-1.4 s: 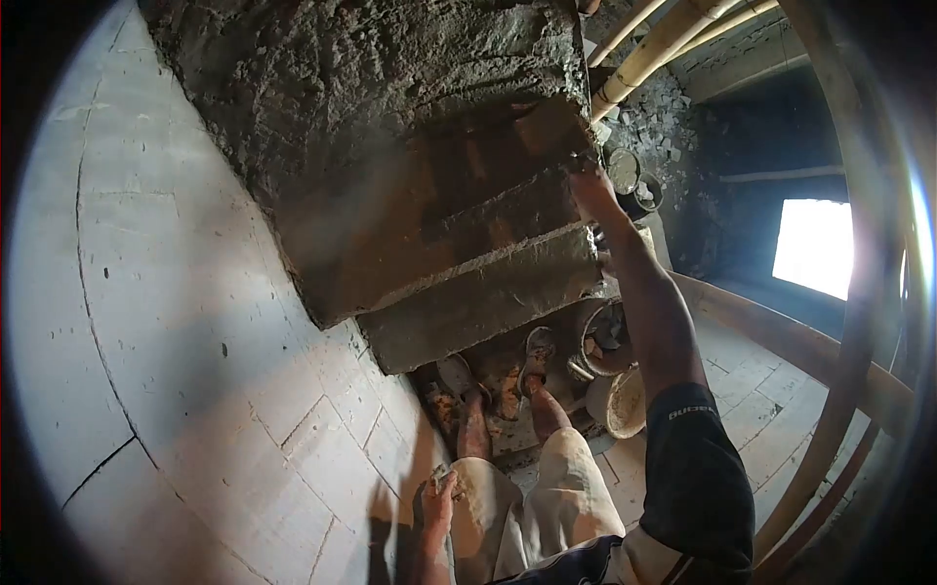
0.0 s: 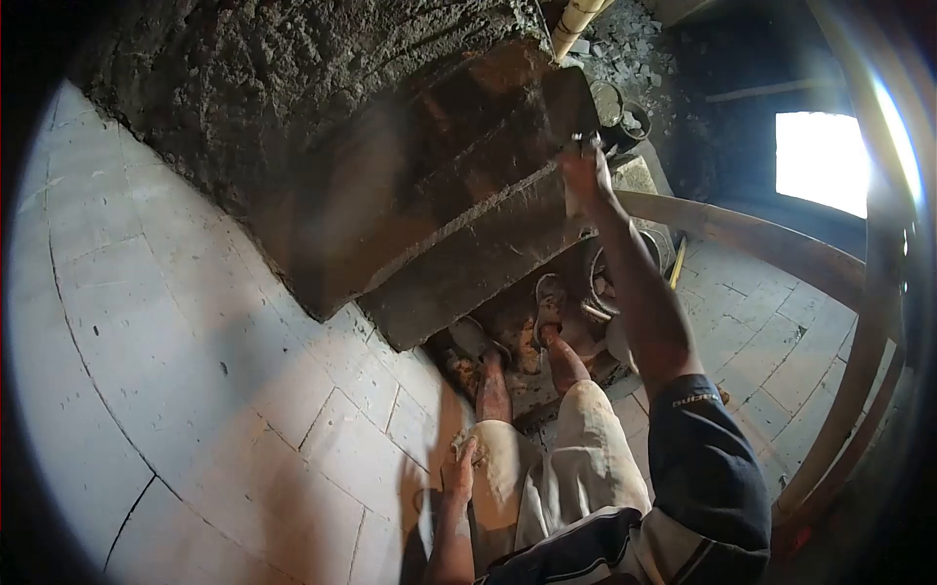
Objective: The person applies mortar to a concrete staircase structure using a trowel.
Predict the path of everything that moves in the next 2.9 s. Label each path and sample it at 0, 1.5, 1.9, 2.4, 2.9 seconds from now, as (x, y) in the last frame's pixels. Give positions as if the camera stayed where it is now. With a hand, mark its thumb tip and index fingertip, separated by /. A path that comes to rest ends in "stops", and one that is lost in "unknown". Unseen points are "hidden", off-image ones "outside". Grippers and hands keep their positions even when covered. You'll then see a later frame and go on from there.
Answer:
steel trowel with wooden handle: (575, 124) outside (302, 27) (556, 97) (494, 110)
left hand: (470, 444)/(466, 434) (444, 438)/(441, 430) (447, 442)/(442, 435) (339, 428)/(320, 404) (224, 522)/(196, 499)
right hand: (557, 157)/(559, 153) (382, 2)/outside (288, 109)/(301, 87) (536, 147)/(546, 143) (491, 152)/(497, 148)

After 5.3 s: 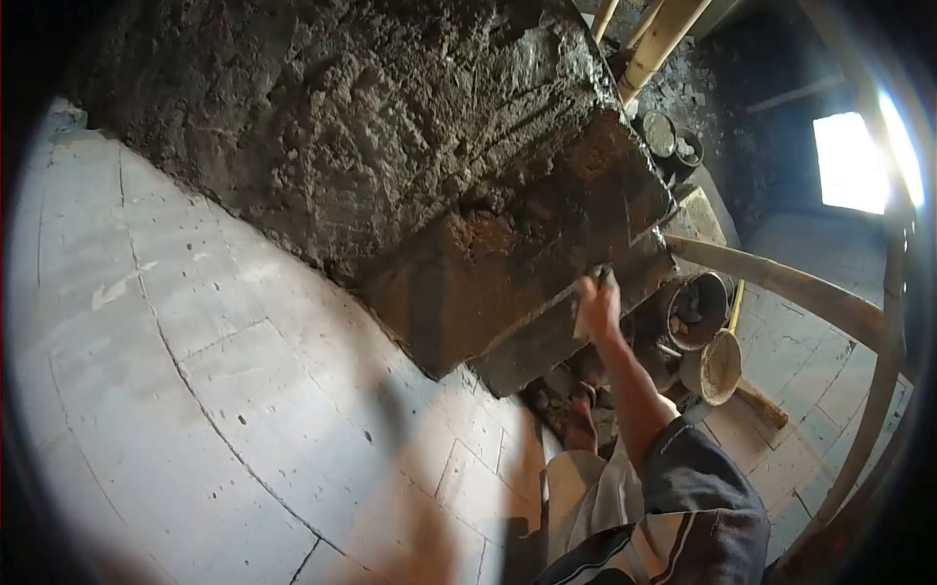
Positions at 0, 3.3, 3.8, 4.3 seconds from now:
steel trowel with wooden handle: (600, 260) hidden hidden (631, 178)

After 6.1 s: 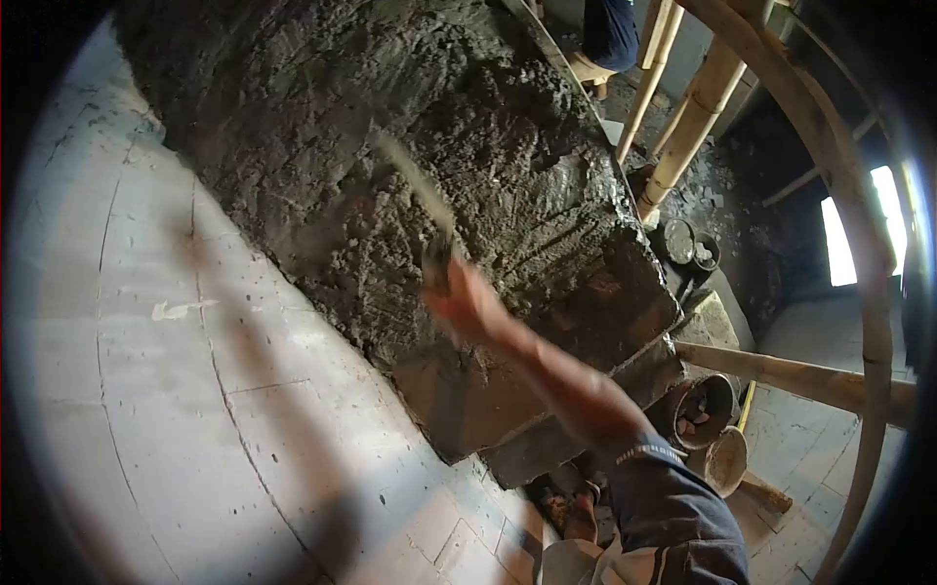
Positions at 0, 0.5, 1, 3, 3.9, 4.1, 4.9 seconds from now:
steel trowel with wooden handle: hidden (620, 300) (462, 401) (652, 273) (525, 355) (451, 400) (441, 422)

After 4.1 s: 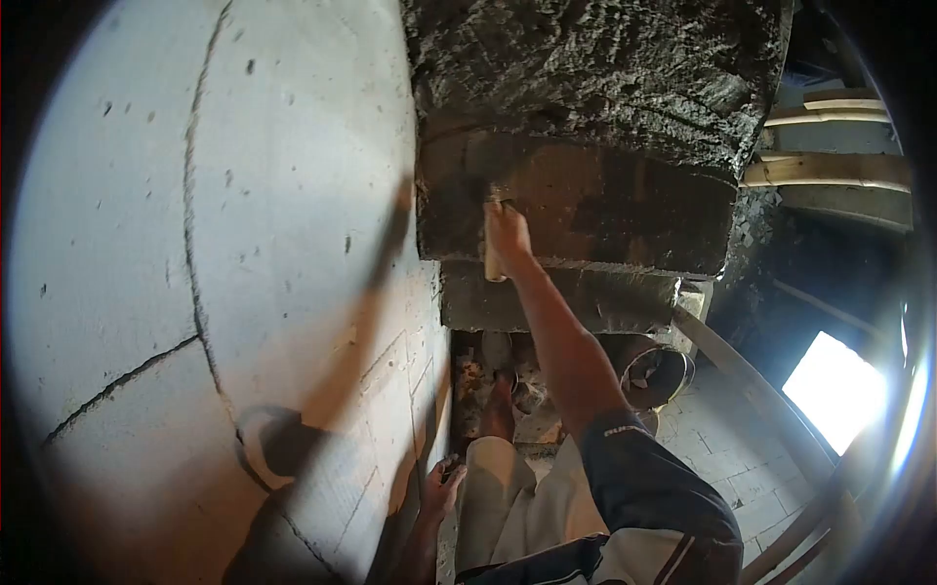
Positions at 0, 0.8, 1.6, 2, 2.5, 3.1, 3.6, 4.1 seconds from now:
steel trowel with wooden handle: (490, 178) (472, 192) (501, 228) (536, 141) (554, 107) outside (535, 160) (464, 166)
left hand: (462, 468)/(458, 459) (461, 464)/(448, 443) (434, 432)/(416, 399) (435, 431)/(415, 402) (436, 430)/(413, 406) (424, 429)/(414, 403) (435, 430)/(413, 403) (438, 431)/(421, 408)
right hand: (491, 203)/(488, 221) (498, 224)/(506, 236) (536, 240)/(547, 249) (564, 174)/(581, 169) (598, 142)/(613, 133) outside (565, 219)/(573, 211) (448, 213)/(458, 201)

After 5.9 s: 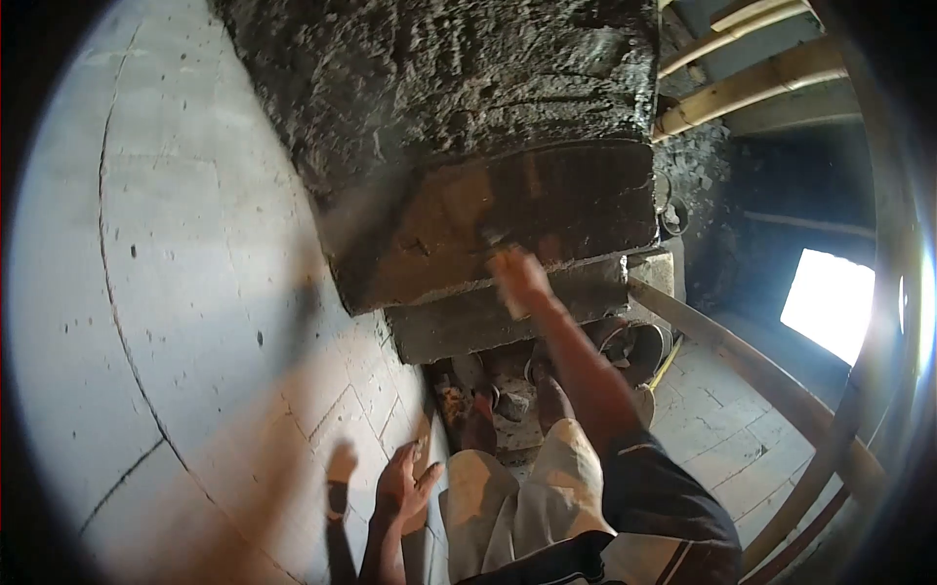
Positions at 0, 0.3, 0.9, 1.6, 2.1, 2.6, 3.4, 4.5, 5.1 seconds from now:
steel trowel with wooden handle: (490, 231) (507, 220) (433, 248) (413, 240) (402, 241) (364, 309) (348, 251) (527, 189) (647, 187)
left hand: (442, 467)/(419, 444) (438, 479)/(418, 463) (412, 481)/(397, 463) (430, 479)/(419, 462) (439, 496)/(423, 475) (426, 485)/(409, 467) (423, 479)/(411, 462) (469, 483)/(454, 465) (538, 463)/(520, 443)
right hand: (502, 262)/(506, 268) (494, 259)/(493, 266) (425, 278)/(437, 279) (415, 283)/(422, 285) (401, 267)/(401, 269) (361, 347)/(371, 341) (347, 285)/(355, 285) (525, 238)/(528, 229) (629, 222)/(644, 213)

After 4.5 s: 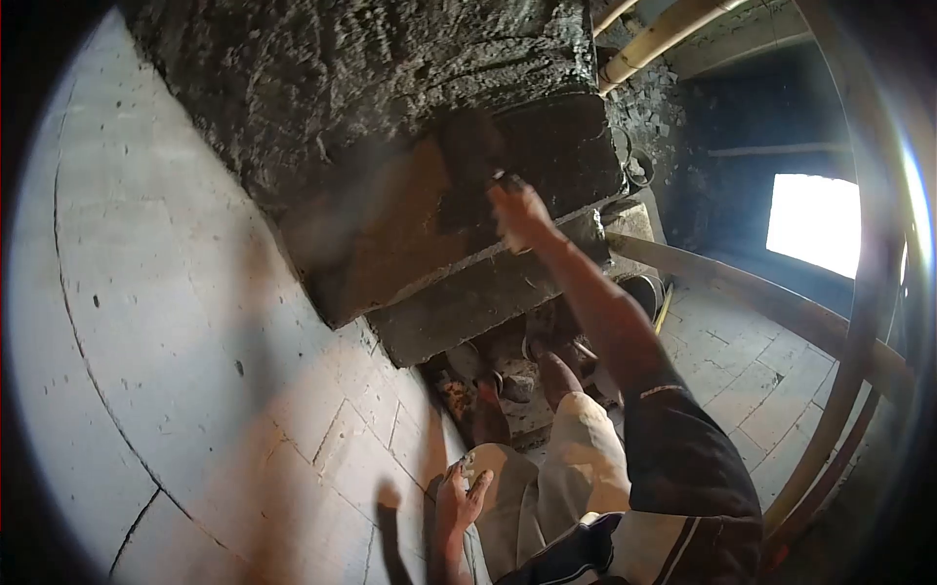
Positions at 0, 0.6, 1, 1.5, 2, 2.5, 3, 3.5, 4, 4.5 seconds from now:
steel trowel with wooden handle: (482, 161) (604, 135) (624, 141) (653, 145) (627, 140) (626, 139) (627, 142) (621, 141) (655, 148) (608, 174)
left hand: (488, 475)/(469, 460) (554, 439)/(531, 422) (571, 431)/(547, 414) (558, 431)/(543, 421) (550, 428)/(540, 417) (573, 411)/(553, 399) (592, 396)/(567, 381) (586, 395)/(563, 384) (589, 379)/(569, 366) (562, 385)/(545, 378)
right hand: (490, 210)/(491, 201) (593, 174)/(607, 162) (613, 192)/(623, 170) (653, 184)/(652, 180) (620, 169)/(619, 177) (619, 174)/(618, 179) (619, 186)/(619, 189) (614, 187)/(615, 185) (660, 196)/(658, 188) (613, 199)/(613, 200)

